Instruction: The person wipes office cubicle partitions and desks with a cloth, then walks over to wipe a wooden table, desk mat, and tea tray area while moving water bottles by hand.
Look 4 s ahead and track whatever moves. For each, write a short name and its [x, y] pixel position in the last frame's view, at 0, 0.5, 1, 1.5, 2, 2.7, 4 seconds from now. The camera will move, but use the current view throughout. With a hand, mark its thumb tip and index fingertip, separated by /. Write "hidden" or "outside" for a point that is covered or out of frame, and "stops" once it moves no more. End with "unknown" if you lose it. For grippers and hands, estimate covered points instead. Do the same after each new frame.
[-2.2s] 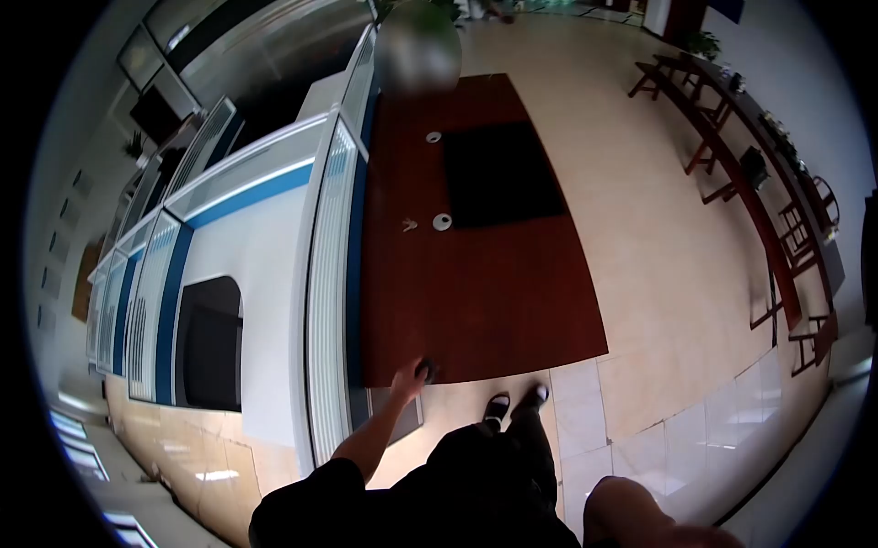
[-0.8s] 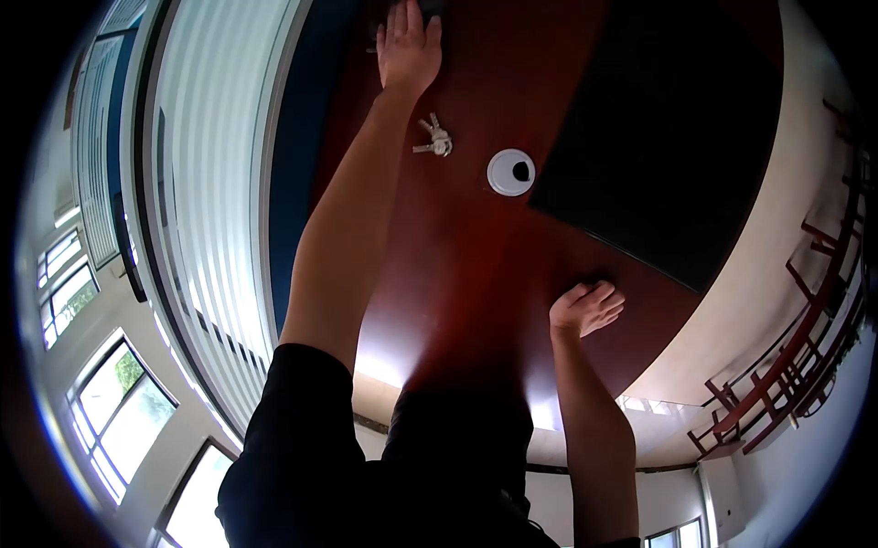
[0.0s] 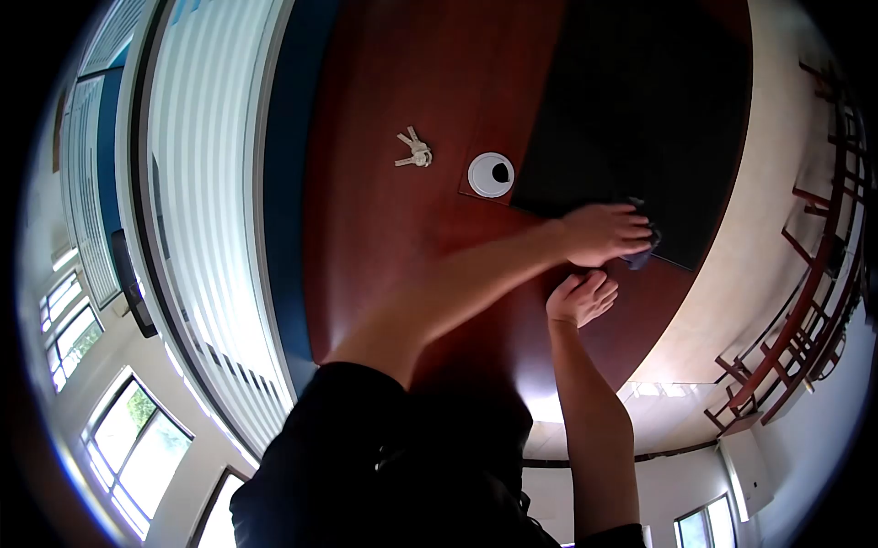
dark gray cloth: [641, 236] [372, 46] [571, 168] [361, 131] [566, 155] [459, 166] [608, 409]
bunch of silver keys: [416, 151] [416, 151] [416, 151] [324, 141] stops
left hand: [615, 241]/[651, 235] [378, 64]/[364, 42] [555, 205]/[576, 182] [365, 147]/[357, 121] [552, 185]/[562, 165] [508, 205]/[508, 189] [574, 371]/[578, 357]
right hand: [580, 275]/[588, 278] [578, 279]/[585, 277] [578, 276]/[584, 276] [577, 276]/[583, 274] [576, 276]/[584, 274] [574, 274]/[583, 273] [599, 315]/[602, 308]

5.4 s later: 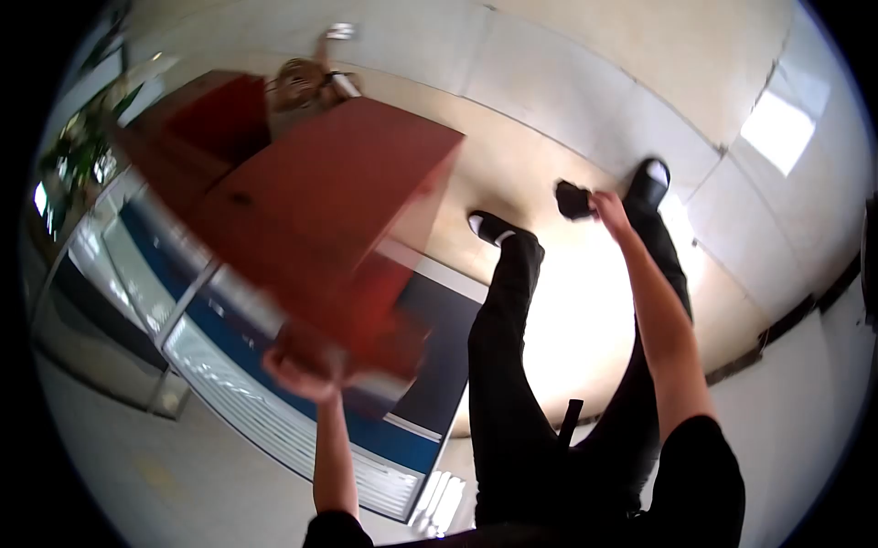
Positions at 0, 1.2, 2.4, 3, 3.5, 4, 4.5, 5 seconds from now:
dark gray cloth: [573, 200] [285, 370] [317, 381] [342, 398] [342, 383] [292, 362] [330, 380] [236, 304]
left hand: [289, 359]/[287, 344] [280, 391]/[269, 386] [323, 403]/[303, 400] [346, 421]/[330, 418] [352, 420]/[333, 411] [354, 428]/[308, 422] [332, 402]/[316, 394] [246, 356]/[232, 339]
right hand: [588, 199]/[589, 211] [368, 437]/[378, 428] [369, 472]/[378, 465] [420, 493]/[431, 485] [619, 533]/[624, 516] [698, 488]/[704, 477] [465, 523]/[474, 505] [622, 531]/[623, 520]

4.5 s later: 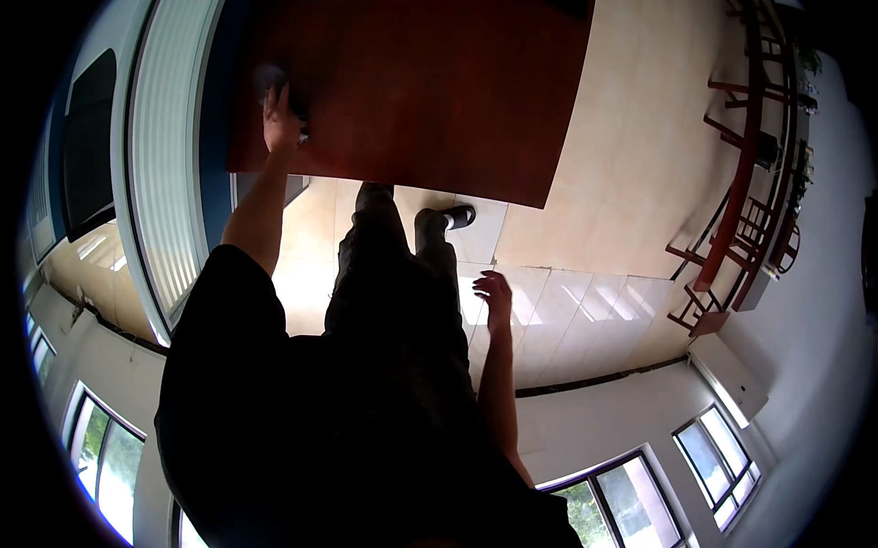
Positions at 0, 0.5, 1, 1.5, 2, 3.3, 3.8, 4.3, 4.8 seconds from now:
dark gray cloth: [273, 86] [512, 76] [569, 187] [603, 91] [605, 8] outside outside outside outside
left hand: [289, 107]/[291, 84] [518, 110]/[517, 91] [555, 212]/[566, 204] [597, 120]/[610, 107] [597, 25]/[601, 10] outside outside outside outside
right hand: [489, 279]/[483, 273] [486, 347]/[481, 344] [545, 335]/[538, 331] [642, 274]/[635, 271] [668, 242]/[661, 240] outside outside outside outside

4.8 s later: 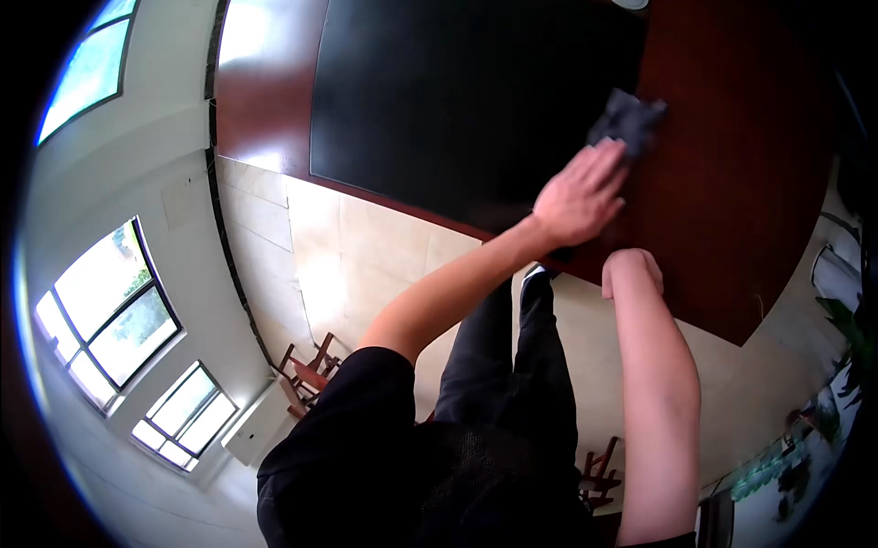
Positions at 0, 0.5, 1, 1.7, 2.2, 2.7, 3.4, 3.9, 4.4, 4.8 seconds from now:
dark gray cloth: [626, 123] [339, 98] [448, 122] [724, 316] [582, 240] [589, 287] [606, 283] [669, 194] [599, 223] [608, 260]
left hand: [615, 199]/[619, 169] [351, 136]/[348, 117] [483, 182]/[471, 151] [690, 350]/[707, 336] [544, 269]/[572, 258] [585, 303]/[601, 290] [592, 306]/[602, 288] [705, 177]/[715, 153] [580, 249]/[570, 219] [616, 252]/[620, 221]
right hand: [642, 297]/[639, 291] [647, 290]/[641, 283] [653, 284]/[642, 272] [680, 408]/[671, 410] [640, 409]/[635, 403] [571, 422]/[566, 415] [570, 423]/[566, 417] [568, 435]/[564, 428] [590, 431]/[585, 423] [581, 425]/[578, 417]

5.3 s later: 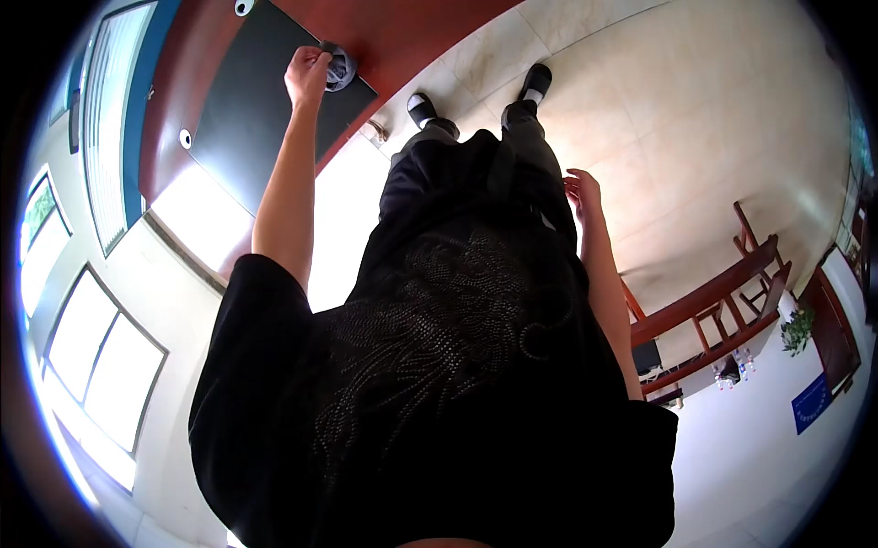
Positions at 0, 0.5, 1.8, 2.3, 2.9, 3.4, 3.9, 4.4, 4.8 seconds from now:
dark gray cloth: [336, 67] [338, 78] [306, 73] [308, 72] [310, 74] [309, 72] [307, 71] [308, 70] [339, 66]
left hand: [327, 55]/[322, 53] [321, 90]/[322, 85] [356, 75]/[356, 78] [373, 72]/[365, 71] [371, 71]/[362, 77] [368, 72]/[358, 77] [365, 75]/[354, 81] [367, 74]/[355, 82] [418, 44]/[406, 48]

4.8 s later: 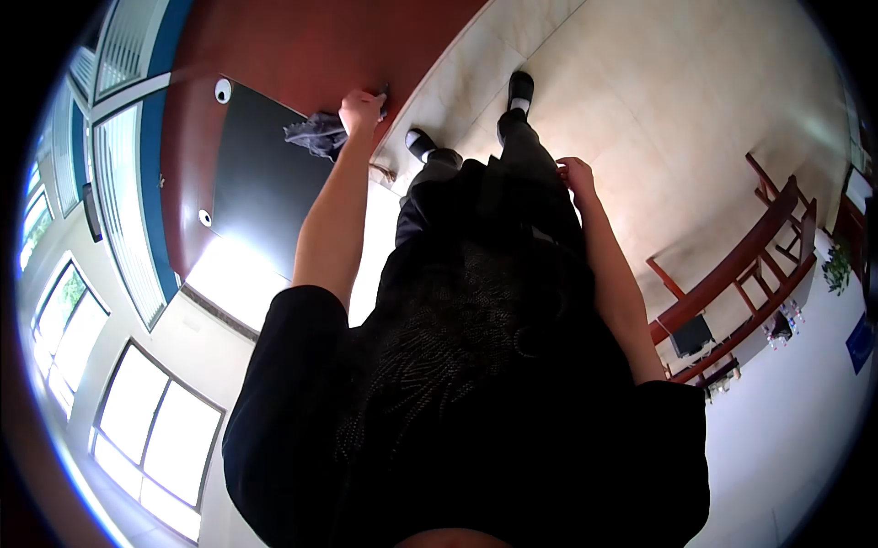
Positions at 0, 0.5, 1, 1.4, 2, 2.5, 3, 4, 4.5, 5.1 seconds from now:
dark gray cloth: [320, 134] outside outside outside outside outside outside [676, 89] [733, 86] [776, 137]
left hand: [383, 96]/[374, 103] outside outside outside outside outside outside [682, 77]/[680, 76] [742, 80]/[738, 86] [781, 136]/[777, 136]
right hand: [562, 160]/[555, 160] [615, 123]/[609, 125] [625, 124]/[617, 126] [613, 96]/[605, 97] [565, 29]/[564, 36] outside [591, 30]/[585, 36] [674, 240]/[671, 235] [849, 331]/[852, 320] unknown

